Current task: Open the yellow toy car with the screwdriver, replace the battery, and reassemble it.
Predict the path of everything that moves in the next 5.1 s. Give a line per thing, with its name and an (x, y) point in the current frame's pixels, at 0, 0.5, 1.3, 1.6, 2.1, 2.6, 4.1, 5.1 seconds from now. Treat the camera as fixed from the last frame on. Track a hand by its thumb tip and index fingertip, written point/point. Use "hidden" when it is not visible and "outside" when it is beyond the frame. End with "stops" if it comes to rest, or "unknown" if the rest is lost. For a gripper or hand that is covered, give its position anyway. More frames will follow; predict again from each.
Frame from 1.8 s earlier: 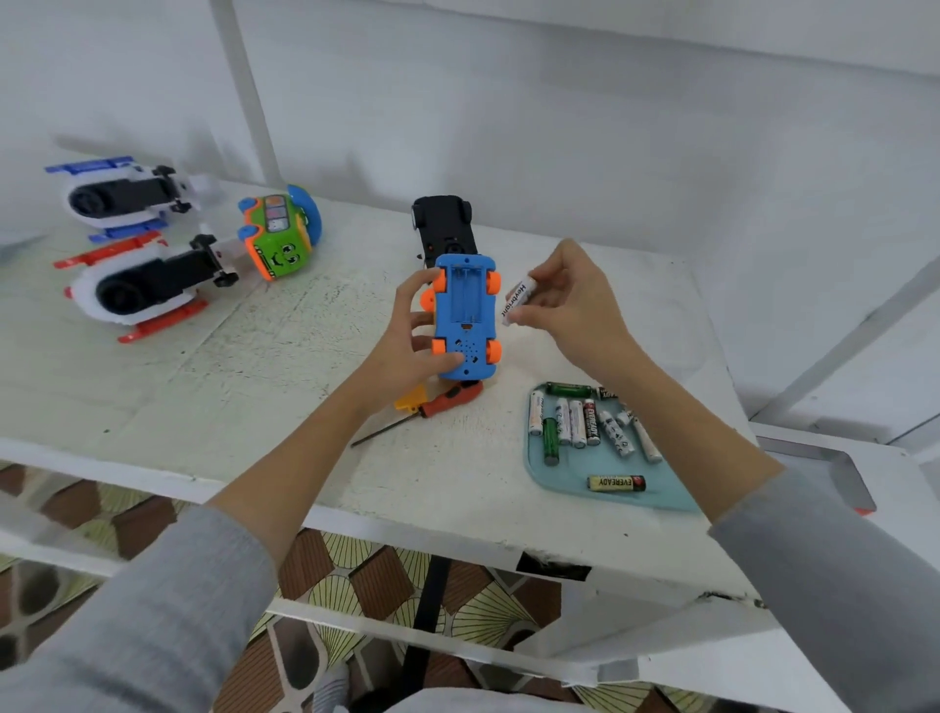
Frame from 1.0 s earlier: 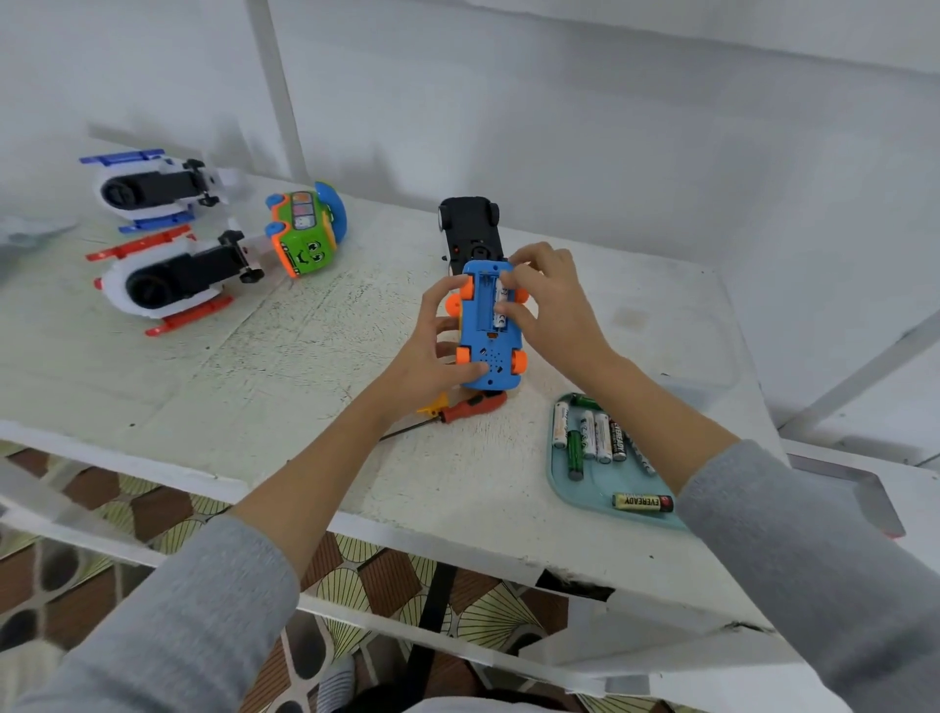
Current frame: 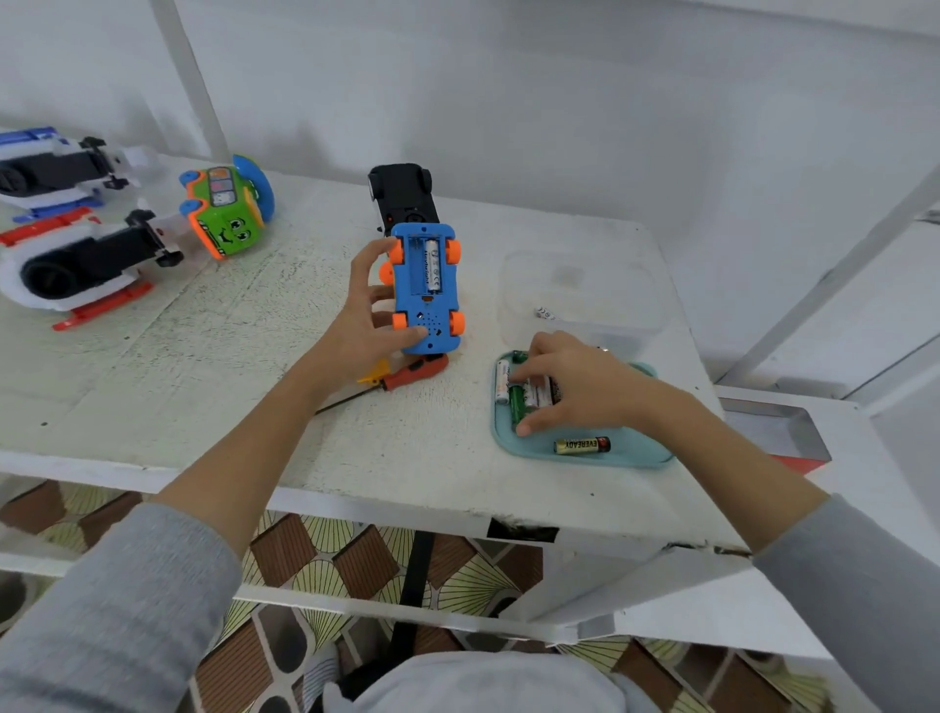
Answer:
yellow toy phone car with blue base: (423, 288) (421, 288) (421, 287) (421, 287) (419, 288) (421, 286) (276, 264) (305, 275)
white AA battery: (433, 266) (431, 265) (431, 254) (430, 254) (427, 254) (428, 252) (279, 239) hidden
green AA battery: (519, 407) (514, 342) (418, 267) (416, 262) (413, 264) (416, 263) (256, 240) hidden
yellow battery cover: (376, 372) (376, 372) (376, 372) (376, 372) (376, 372) (376, 372) (354, 353) (304, 252)
left hand: (424, 331)/(401, 246) (422, 331)/(396, 246) (425, 331)/(399, 243) (424, 330)/(397, 241) (425, 334)/(398, 243) (426, 331)/(400, 245) (287, 306)/(239, 224) (314, 320)/(269, 231)
right hand: (509, 425)/(505, 374) (509, 350)/(512, 319) (433, 286)/(423, 270) (429, 280)/(424, 282) (425, 278)/(421, 287) (421, 276)/(419, 277) (361, 363)/(351, 338) (324, 277)/(318, 243)

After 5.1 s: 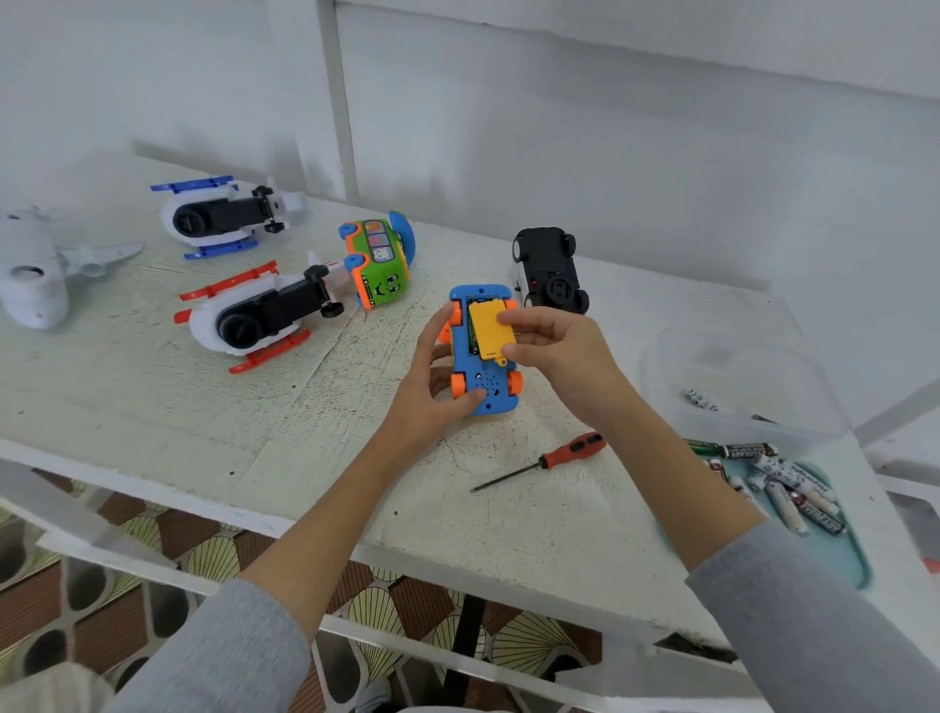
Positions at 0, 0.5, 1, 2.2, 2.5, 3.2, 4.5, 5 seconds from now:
yellow toy phone car with blue base: (483, 348) (483, 348) (482, 348) (470, 340) (466, 337) (438, 330) (441, 334) (445, 336)
yellow battery cover: (492, 329) (487, 322) (485, 323) (469, 318) (467, 317) (444, 311) (464, 320) (467, 323)
red-handled screwdriver: (546, 460) (546, 460) (546, 460) (546, 460) (546, 462) (542, 378) (544, 364) (548, 359)
left hand: (485, 393)/(456, 305) (486, 392)/(457, 303) (489, 390)/(457, 302) (485, 383)/(441, 301) (476, 380)/(436, 304) (459, 374)/(412, 303) (460, 374)/(434, 306) (461, 377)/(439, 307)
right hand: (503, 353)/(498, 318) (498, 340)/(494, 310) (500, 344)/(491, 309) (541, 386)/(518, 355) (567, 470)/(544, 440) (556, 388)/(561, 388) (548, 374)/(558, 351) (541, 353)/(563, 357)

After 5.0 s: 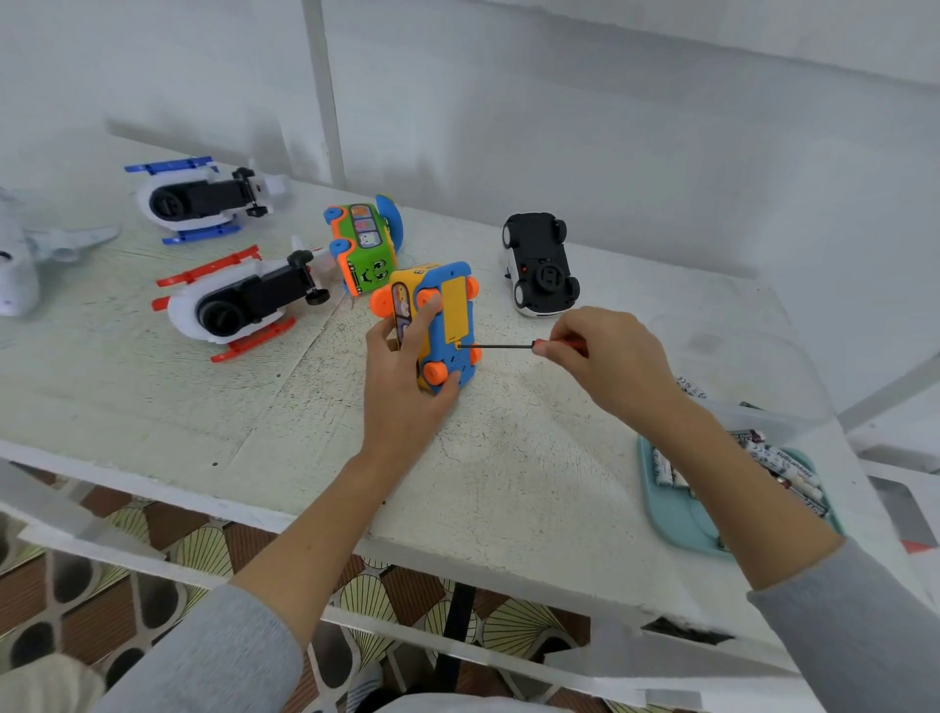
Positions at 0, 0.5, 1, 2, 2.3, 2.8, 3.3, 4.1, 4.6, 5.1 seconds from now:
right hand: (530, 340)/(552, 344) (538, 351)/(547, 326) (544, 339)/(560, 319) (551, 343)/(564, 316) (551, 337)/(570, 314) (554, 326)/(567, 319) (546, 332)/(562, 311) (551, 326)/(557, 322) (544, 335)/(553, 321) (542, 335)/(549, 320)

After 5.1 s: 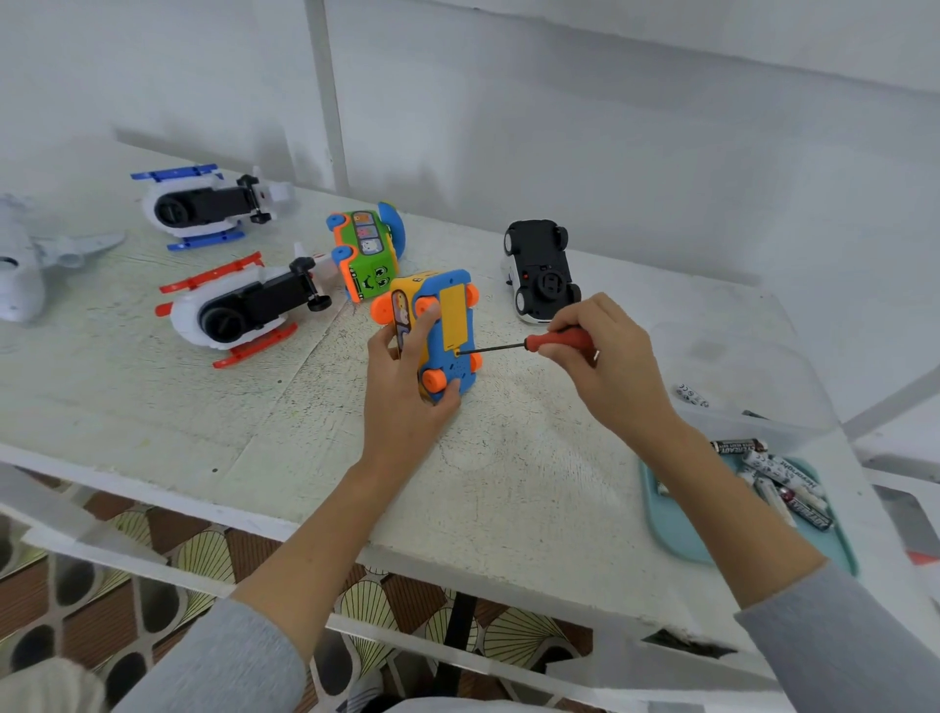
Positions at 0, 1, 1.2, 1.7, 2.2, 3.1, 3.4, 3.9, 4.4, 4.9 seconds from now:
yellow toy phone car with blue base: (432, 331) (434, 331) (434, 332) (420, 326) (435, 330) (435, 339) (437, 329) (428, 360) (414, 360) (421, 362)
yellow battery cover: (454, 318) (456, 318) (456, 318) (434, 309) (450, 314) hidden hidden hidden hidden hidden
red-handled screwdriver: (530, 344) (532, 351) (533, 358) (576, 395) (574, 469) (541, 427) stops
left hand: (453, 374)/(431, 305) (454, 376)/(431, 303) (454, 374)/(432, 304) (448, 368)/(404, 299) (455, 377)/(407, 299) (456, 391)/(398, 314) (437, 380)/(393, 330) (446, 425)/(400, 338) (434, 399)/(402, 338) (413, 324)/(361, 281)
right hand: (543, 342)/(549, 328) (529, 353)/(543, 345) (529, 350)/(549, 359) (573, 395)/(577, 390) (577, 470)/(572, 456) (454, 304)/(465, 297) (478, 307)/(474, 308) (460, 328)/(447, 328) (436, 346)/(430, 336) (517, 309)/(533, 269)

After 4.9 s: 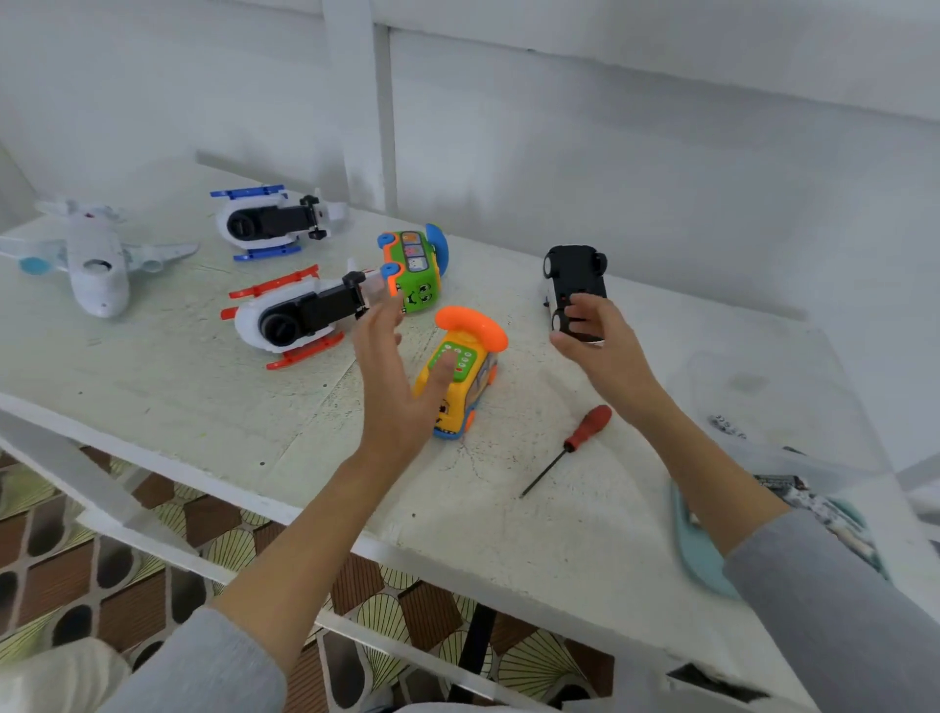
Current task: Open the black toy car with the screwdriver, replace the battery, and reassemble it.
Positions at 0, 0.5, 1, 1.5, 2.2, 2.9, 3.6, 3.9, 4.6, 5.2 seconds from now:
red-handled screwdriver: (570, 445) (570, 445) (570, 445) (570, 445) (570, 445) (570, 445) (576, 451) (619, 422) (652, 385) (658, 373)
black toy car: (576, 291) (585, 291) (573, 298) (596, 298) (625, 348) (603, 331) (569, 337) (570, 345) stops
left hand: (454, 339)/(407, 297) (592, 295)/(577, 246) (583, 304)/(551, 259) (593, 307)/(576, 249) (637, 370)/(612, 288) (612, 352)/(588, 270) (582, 357)/(558, 291) (584, 368)/(557, 302) (578, 371)/(551, 308) (577, 370)/(556, 311)
right hand: (552, 330)/(569, 293) (643, 294)/(642, 262) (598, 298)/(591, 269) (634, 304)/(623, 268) (669, 367)/(665, 322) (647, 353)/(646, 306) (581, 450)/(562, 429) (615, 430)/(611, 420) (649, 384)/(650, 390) (654, 371)/(655, 374)

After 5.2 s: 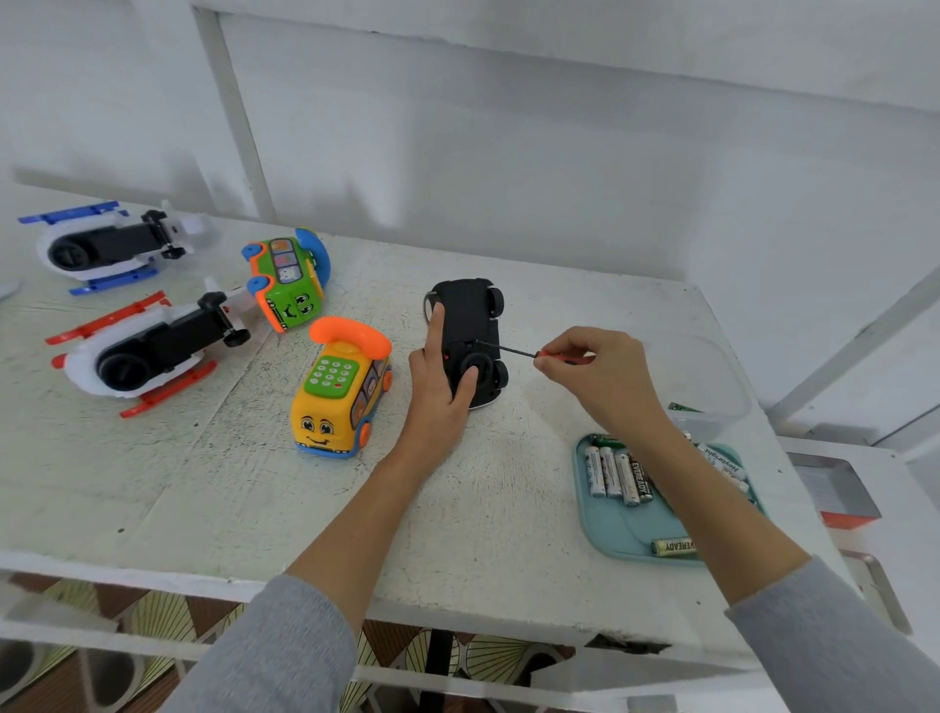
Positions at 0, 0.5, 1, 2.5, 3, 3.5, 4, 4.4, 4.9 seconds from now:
red-handled screwdriver: (540, 356) (537, 342) stops
right hand: (537, 354)/(539, 356) (545, 319)/(555, 303) (547, 305)/(556, 310) (555, 318)/(558, 308) (539, 325)/(547, 299) (547, 334)/(547, 317) (534, 321)/(541, 298) (546, 314)/(548, 304) (538, 325)/(546, 294)

